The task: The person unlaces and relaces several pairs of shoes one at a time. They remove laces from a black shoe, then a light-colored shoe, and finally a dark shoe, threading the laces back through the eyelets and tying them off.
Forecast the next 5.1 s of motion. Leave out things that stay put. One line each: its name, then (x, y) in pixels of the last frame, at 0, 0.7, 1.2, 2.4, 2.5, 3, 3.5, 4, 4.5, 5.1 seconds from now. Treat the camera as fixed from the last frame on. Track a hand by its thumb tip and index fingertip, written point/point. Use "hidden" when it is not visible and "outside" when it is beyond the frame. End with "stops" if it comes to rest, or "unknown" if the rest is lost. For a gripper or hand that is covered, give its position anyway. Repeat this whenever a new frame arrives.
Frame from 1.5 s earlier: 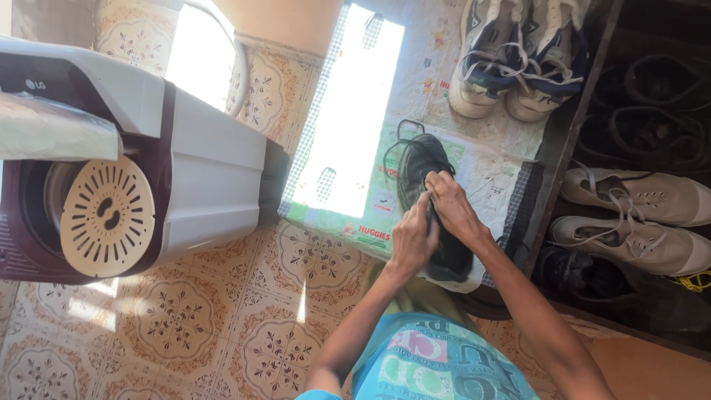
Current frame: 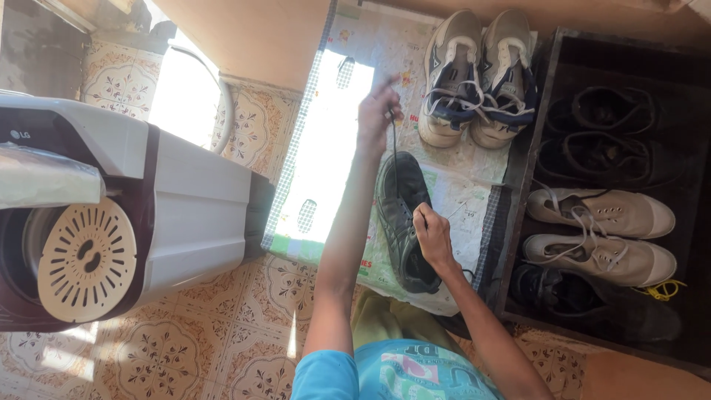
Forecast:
black shoe: (407, 222) (422, 219) (420, 217) (430, 229) (428, 229) (430, 229) (423, 215) stops
black shoelace: (396, 161) (427, 194) (459, 203) (432, 201) (434, 202) (450, 211) (490, 213) (473, 189) (367, 200) (363, 200)
left hand: (391, 97)/(395, 83) (430, 233)/(409, 189) (400, 212)/(395, 193) (425, 164)/(419, 170) (426, 163)/(423, 164) (433, 200)/(428, 170) (403, 235)/(404, 201) (454, 231)/(457, 203) (260, 169)/(263, 160) (425, 187)/(425, 186)
right hand: (418, 213)/(420, 219) (477, 185)/(468, 196) (502, 197)/(502, 190) (428, 216)/(436, 225) (428, 218)/(438, 226) (460, 218)/(467, 225) (661, 286)/(637, 293) (506, 203)/(484, 169) (465, 210)/(459, 198) (433, 230)/(442, 185)

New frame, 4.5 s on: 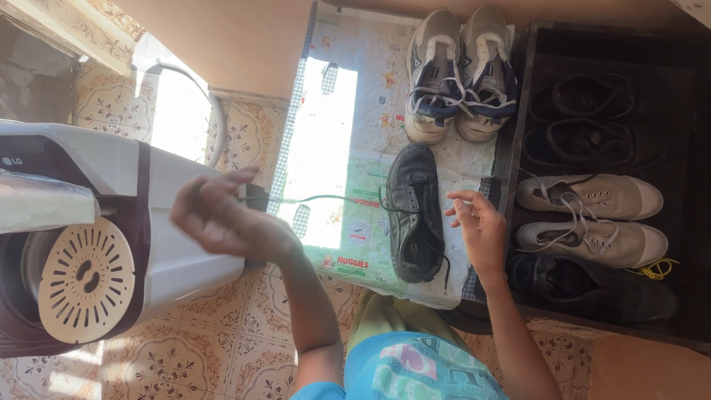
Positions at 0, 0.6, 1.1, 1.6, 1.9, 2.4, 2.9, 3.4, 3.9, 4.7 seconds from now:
black shoe: (416, 213) (416, 208) (425, 208) (422, 213) (425, 213) (425, 201) (429, 204) (425, 204) (419, 205) (417, 206)
black shoelace: (350, 200) (354, 201) (356, 206) (360, 209) (369, 207) (341, 156) (333, 196) (351, 180) stops
left hand: (241, 179)/(243, 171) (413, 182)/(413, 181) (424, 189)/(427, 189) (425, 191)/(422, 178) (436, 177)/(437, 172) (142, 168)/(138, 144) (156, 162)/(150, 150) (407, 192)/(408, 187) stops
right hand: (451, 202)/(446, 190) (426, 224)/(430, 178) (445, 204)/(437, 180) (435, 187)/(436, 182) (454, 180)/(454, 174) (432, 205)/(442, 193) (441, 204)/(444, 185) (427, 197)/(419, 188) (415, 195)/(412, 187) (416, 193)/(411, 190)

